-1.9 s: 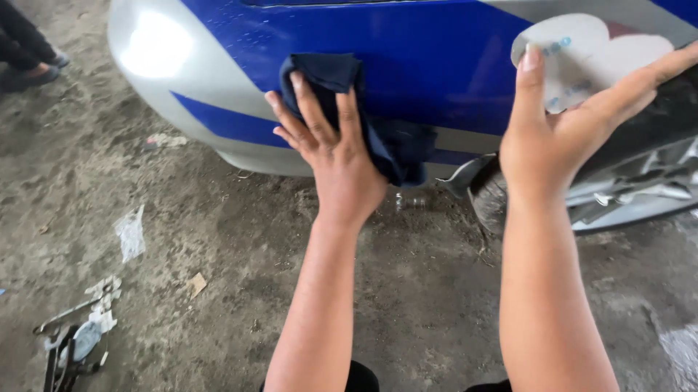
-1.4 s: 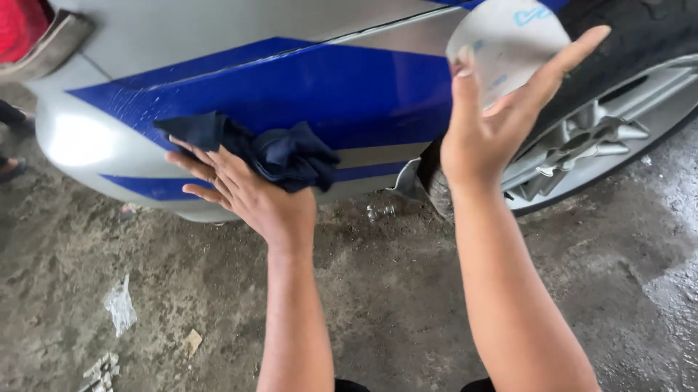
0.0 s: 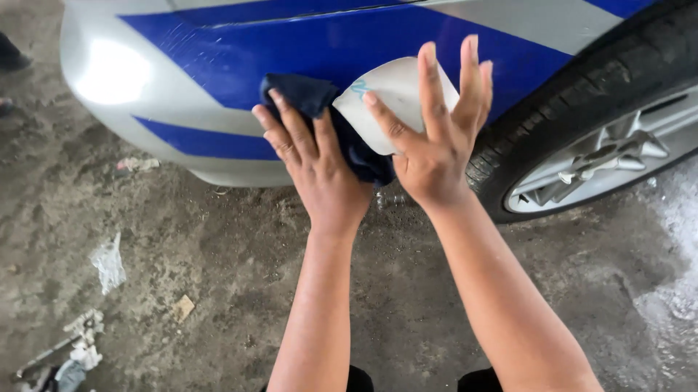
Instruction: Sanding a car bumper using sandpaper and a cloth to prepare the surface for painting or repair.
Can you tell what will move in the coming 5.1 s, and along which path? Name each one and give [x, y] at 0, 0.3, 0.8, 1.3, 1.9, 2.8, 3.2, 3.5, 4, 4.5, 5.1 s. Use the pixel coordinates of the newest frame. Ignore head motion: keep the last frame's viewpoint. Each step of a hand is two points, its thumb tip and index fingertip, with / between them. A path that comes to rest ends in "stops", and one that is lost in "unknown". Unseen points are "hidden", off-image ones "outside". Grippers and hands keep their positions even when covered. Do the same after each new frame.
dark navy cloth: [330, 118] [319, 119] [323, 118] [324, 121] [333, 120] [331, 124] [339, 122] [473, 97] [366, 43] [345, 97] [322, 148]
sandpaper disc: [398, 100] [374, 105] [404, 122] [450, 83] [436, 81] [431, 84] [479, 69] [590, 48] [624, 43] [557, 49] [518, 74]
left hand: [390, 138]/[316, 97] [344, 137]/[323, 107] [358, 142]/[323, 109] [360, 135]/[313, 97] [363, 130]/[317, 93] [351, 139]/[315, 93] [370, 135]/[323, 90] [489, 114]/[518, 70] [411, 37]/[331, 12] [365, 94]/[290, 45] [355, 149]/[300, 140]
right hand: [388, 120]/[361, 94] [378, 126]/[360, 79] [404, 132]/[387, 113] [420, 116]/[409, 80] [415, 107]/[413, 79] [418, 100]/[414, 79] [461, 101]/[450, 71] [555, 75]/[600, 42] [576, 83]/[616, 39] [524, 89]/[536, 46] [484, 102]/[504, 66]

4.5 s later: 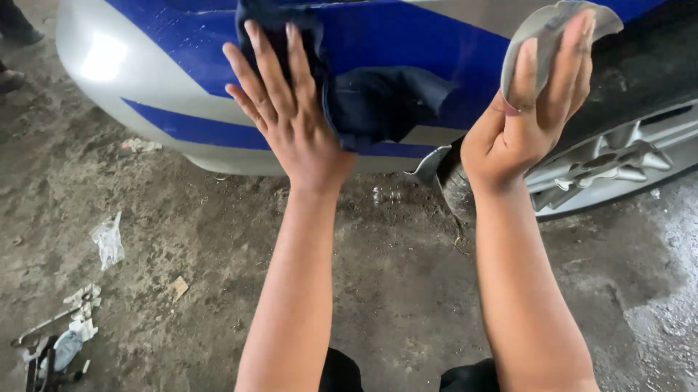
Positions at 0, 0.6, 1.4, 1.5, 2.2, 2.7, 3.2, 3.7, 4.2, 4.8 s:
dark navy cloth: [338, 87] [312, 137] [327, 136] [324, 136] [316, 132] [298, 120] [326, 133] stops
sandpaper disc: [551, 49] [513, 73] [430, 87] [402, 97] [396, 101] [360, 117] [413, 88] [495, 67] [539, 63] [548, 58]
left hand: [357, 85]/[286, 31] [347, 140]/[289, 127] [325, 140]/[307, 116] [327, 135]/[306, 116] [361, 134]/[311, 120] [354, 131]/[317, 104] [322, 144]/[310, 119] [381, 133]/[311, 123] [377, 137]/[310, 115] [382, 137]/[308, 124]
right hand: [516, 89]/[529, 45] [478, 101]/[499, 65] [416, 115]/[387, 93] [378, 120]/[357, 105] [370, 118]/[352, 111] [341, 147]/[324, 130] [393, 134]/[380, 100] [477, 92]/[477, 69] [516, 80]/[519, 52] [523, 76]/[515, 50]

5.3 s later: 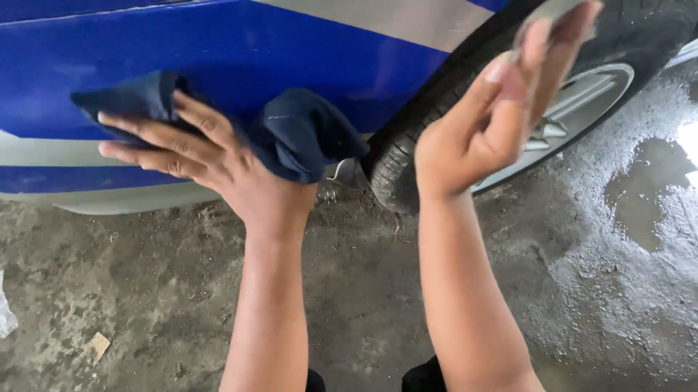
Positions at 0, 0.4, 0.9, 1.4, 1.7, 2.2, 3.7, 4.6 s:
dark navy cloth: [234, 125] [220, 114] [198, 96] [437, 61] [298, 92] [319, 89] [220, 169] [216, 173]
sandpaper disc: [551, 33] [577, 39] [541, 27] [584, 31] [470, 47] [504, 37] [300, 84] [455, 32]
right hand: [509, 65]/[538, 22] [545, 67]/[560, 20] [505, 71]/[510, 31] [536, 60]/[568, 20] [433, 78]/[449, 48] [462, 59]/[499, 31] [306, 151]/[278, 93] [425, 67]/[445, 28]

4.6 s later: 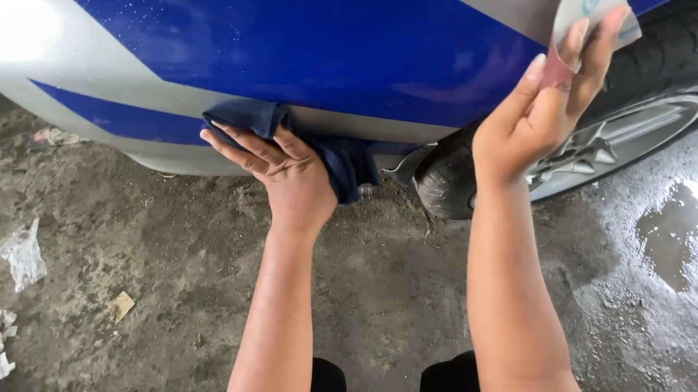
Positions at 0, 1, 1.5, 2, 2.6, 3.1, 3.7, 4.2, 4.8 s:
dark navy cloth: [300, 144] [298, 142] [302, 143] [300, 144] [314, 112] [415, 79] [403, 64] [368, 73] [143, 55]
sandpaper disc: [589, 33] [454, 63] [411, 76] [388, 80] [467, 48] [576, 53] [634, 62] [550, 84] [199, 22]
left hand: [312, 147]/[269, 133] [310, 144]/[267, 120] [306, 146]/[274, 125] [314, 136]/[270, 132] [295, 130]/[299, 77] [416, 81]/[396, 39] [381, 50]/outside [335, 62]/[284, 4] [147, 57]/outside
right hand: [545, 64]/[581, 28] [440, 114]/[421, 81] [401, 115]/[385, 93] [371, 122]/[356, 103] [424, 98]/[430, 65] [521, 74]/[570, 51] [596, 84]/[643, 52] [539, 82]/[551, 56] [184, 78]/[214, 9]

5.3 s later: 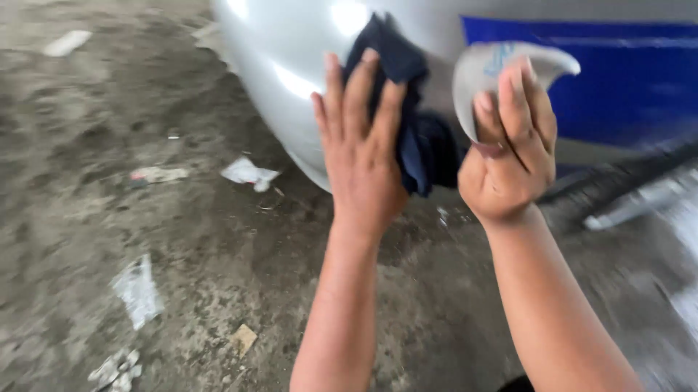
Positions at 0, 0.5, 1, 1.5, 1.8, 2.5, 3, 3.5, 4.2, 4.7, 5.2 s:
dark navy cloth: [406, 109] [420, 124] [405, 137] [362, 149] [361, 145] [428, 130] [385, 136] [384, 145] [380, 143] [379, 145] [387, 139]
sandpaper disc: [504, 87] [499, 94] [531, 92] [473, 102] [489, 90] [614, 63] [514, 83] [461, 104] [472, 99] [529, 82] [513, 89]
left hand: [412, 128]/[399, 78] [407, 152]/[427, 97] [410, 136]/[367, 98] [383, 145]/[326, 120] [380, 141]/[324, 115] [444, 148]/[448, 101] [400, 137]/[353, 102] [400, 149]/[358, 108] [392, 162]/[358, 109] [392, 160]/[365, 113] [417, 149]/[364, 98]
right hand: [488, 136]/[479, 97] [481, 126]/[462, 111] [505, 127]/[495, 108] [434, 145]/[436, 116] [444, 137]/[448, 104] [554, 102]/[565, 71] [483, 124]/[488, 111] [428, 141]/[427, 131] [445, 139]/[439, 129] [437, 131]/[494, 112] [442, 147]/[468, 107]

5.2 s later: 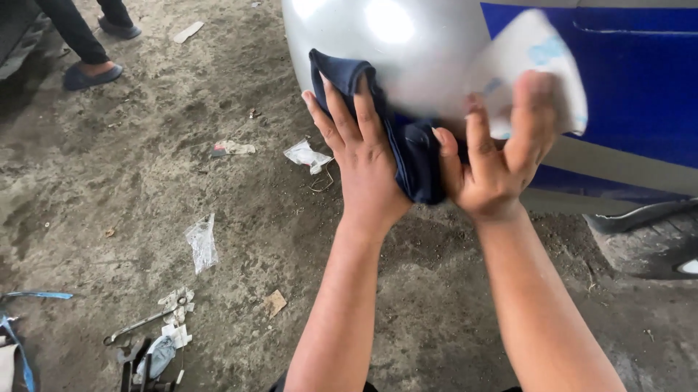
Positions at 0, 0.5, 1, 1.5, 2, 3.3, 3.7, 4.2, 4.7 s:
dark navy cloth: [387, 125] [407, 119] [362, 126] [362, 126] [363, 126] [368, 130] [371, 127] [369, 125] [365, 127]
sandpaper disc: [526, 76] [549, 87] [520, 78] [498, 87] [446, 122] [464, 108] [493, 97] [485, 102] [502, 95]
left hand: [421, 138]/[363, 82] [434, 122]/[364, 71] [399, 122]/[376, 94] [407, 129]/[366, 88] [398, 131]/[356, 85] [396, 130]/[383, 103] [403, 129]/[385, 104] [400, 125]/[358, 81] [400, 126]/[363, 82]
right hand: [443, 137]/[474, 95] [471, 159]/[499, 105] [438, 168]/[468, 101] [456, 185]/[458, 122] [471, 114]/[536, 81] [423, 121]/[508, 76] [454, 103]/[538, 77] [463, 96]/[517, 84] [480, 83]/[538, 82]

